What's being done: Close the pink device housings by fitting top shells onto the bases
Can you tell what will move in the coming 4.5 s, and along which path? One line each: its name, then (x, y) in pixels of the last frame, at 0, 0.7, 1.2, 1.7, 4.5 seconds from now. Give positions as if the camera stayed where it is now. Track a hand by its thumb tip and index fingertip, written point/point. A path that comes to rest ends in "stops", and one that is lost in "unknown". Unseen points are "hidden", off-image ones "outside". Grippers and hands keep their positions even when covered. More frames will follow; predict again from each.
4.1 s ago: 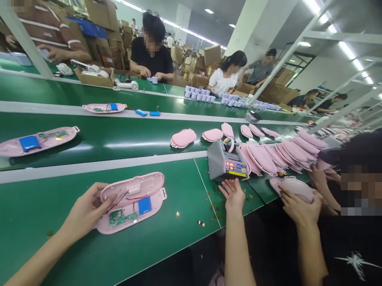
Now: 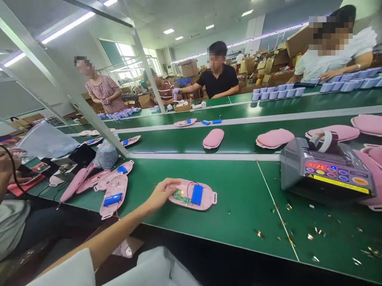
pink base with battery and circuit board: (192, 195) (192, 195) (189, 195) (183, 195) (183, 195)
pink top shell: hidden hidden (228, 231) (174, 180) (187, 180)
left hand: (177, 188)/(181, 185) (180, 183)/(183, 185) (174, 183)/(177, 185) (170, 179)/(171, 173) (176, 178)/(178, 174)

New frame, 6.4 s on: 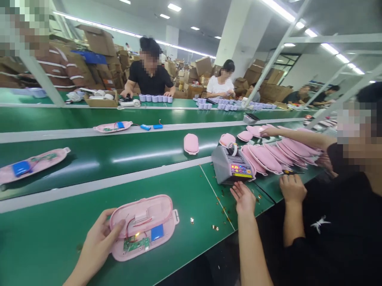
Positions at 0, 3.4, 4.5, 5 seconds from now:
pink top shell: (141, 215) (164, 152) stops
pink base with battery and circuit board: (33, 165) hidden hidden (165, 226)
right hand: (242, 184)/(243, 186) outside unknown

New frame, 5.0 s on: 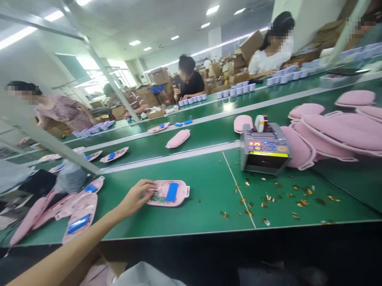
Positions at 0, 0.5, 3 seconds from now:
pink base with battery and circuit board: (167, 193) (164, 193) (155, 195)
left hand: (152, 190)/(156, 191) (158, 195)/(160, 200) (144, 178)/(151, 176)

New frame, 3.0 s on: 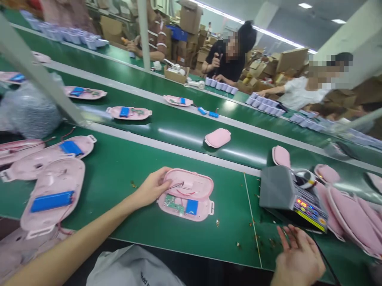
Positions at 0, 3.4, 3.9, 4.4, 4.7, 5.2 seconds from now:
pink top shell: (188, 184) (213, 134) stops
pink base with battery and circuit board: (129, 113) hidden hidden (193, 212) (185, 223) (187, 218)
pink top shell: hidden outside outside outside (198, 210) (192, 191)

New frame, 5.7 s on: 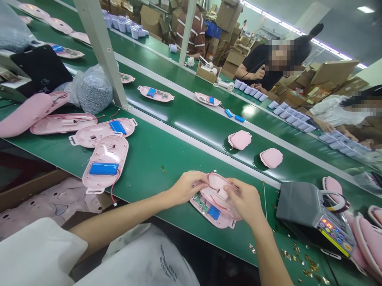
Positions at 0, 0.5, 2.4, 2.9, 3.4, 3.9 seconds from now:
pink top shell: (221, 193) (217, 189) (219, 189) (209, 185) (206, 184) (209, 186)
left hand: (207, 185)/(209, 188) (203, 183)/(205, 186) (205, 188)/(207, 177) (203, 184)/(207, 176) (202, 183)/(209, 174) (200, 186)/(203, 177)
right hand: (228, 187)/(223, 184) (230, 181)/(228, 185) (297, 222)/(302, 219) (212, 179)/(210, 168) (211, 178)/(210, 182) (214, 177)/(219, 176)

